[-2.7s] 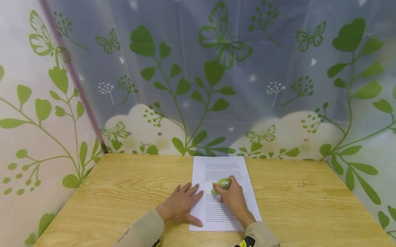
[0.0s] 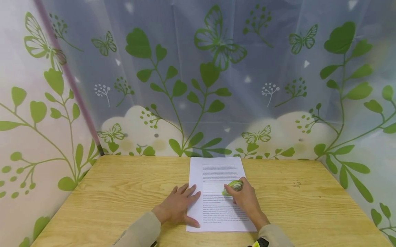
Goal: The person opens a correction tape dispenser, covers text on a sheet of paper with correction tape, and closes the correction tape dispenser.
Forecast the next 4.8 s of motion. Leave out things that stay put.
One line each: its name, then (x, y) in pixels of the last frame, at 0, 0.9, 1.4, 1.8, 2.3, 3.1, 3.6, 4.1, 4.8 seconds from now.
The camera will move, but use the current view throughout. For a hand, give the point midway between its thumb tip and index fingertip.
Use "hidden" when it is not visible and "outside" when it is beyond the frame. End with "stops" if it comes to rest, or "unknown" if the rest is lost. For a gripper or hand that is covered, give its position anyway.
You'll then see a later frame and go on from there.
green correction tape dispenser: (234, 187) (237, 186) (240, 186) (242, 187) (244, 187) (248, 187) (252, 187) (254, 187) (262, 186)
right hand: (229, 183) (231, 183) (234, 183) (236, 183) (238, 183) (242, 183) (245, 183) (247, 183) (255, 179)

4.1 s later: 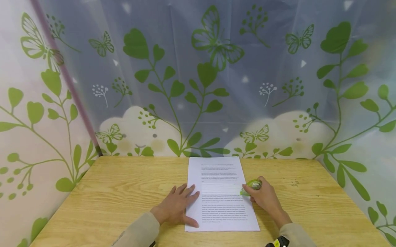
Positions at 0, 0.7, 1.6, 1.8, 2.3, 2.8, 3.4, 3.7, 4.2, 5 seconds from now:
green correction tape dispenser: (252, 186) (260, 186) (255, 186) (255, 186) (253, 185) (255, 185) (259, 186) (261, 184) (240, 182) (215, 186)
right hand: (246, 182) (253, 179) (247, 179) (246, 179) (245, 180) (247, 181) (251, 178) (255, 176) (234, 175) (209, 181)

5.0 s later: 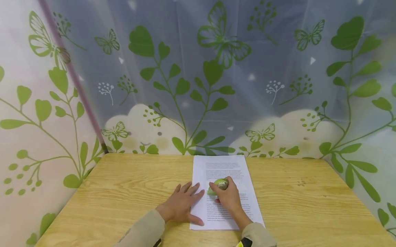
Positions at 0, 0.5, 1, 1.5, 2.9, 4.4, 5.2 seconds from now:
green correction tape dispenser: (220, 185) (219, 186) (218, 186) (220, 186) (228, 186) (236, 187) (240, 187)
right hand: (214, 180) (213, 180) (213, 181) (215, 181) (222, 182) (230, 183) (234, 184)

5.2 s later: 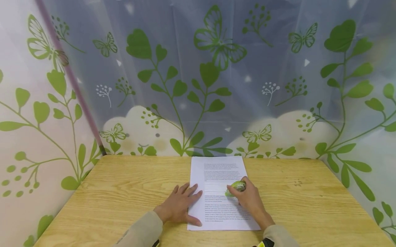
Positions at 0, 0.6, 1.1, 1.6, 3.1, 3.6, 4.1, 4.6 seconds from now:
green correction tape dispenser: (237, 187) (240, 187) (242, 187) (246, 187) (259, 187) (255, 186) stops
right hand: (231, 184) (234, 184) (236, 184) (239, 184) (252, 181) (247, 181) stops

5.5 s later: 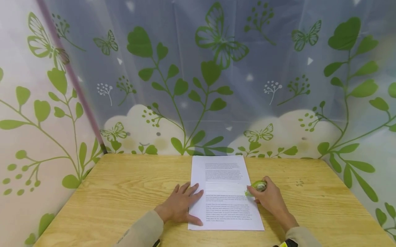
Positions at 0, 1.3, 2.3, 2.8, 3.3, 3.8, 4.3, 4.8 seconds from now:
green correction tape dispenser: (258, 187) (219, 185) (217, 187) (217, 188) (221, 188) (224, 188) (228, 188) (230, 188)
right hand: (250, 183) (213, 179) (211, 182) (212, 183) (215, 184) (218, 184) (221, 184) (223, 184)

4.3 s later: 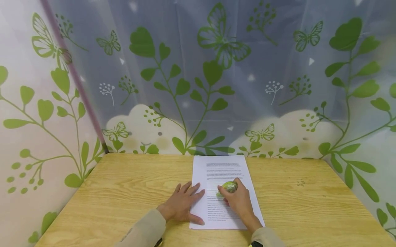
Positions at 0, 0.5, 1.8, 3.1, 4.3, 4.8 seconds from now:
green correction tape dispenser: (229, 188) (231, 188) (236, 188) (244, 188) (251, 189) (255, 189)
right hand: (222, 184) (224, 184) (229, 184) (237, 184) (244, 184) (247, 185)

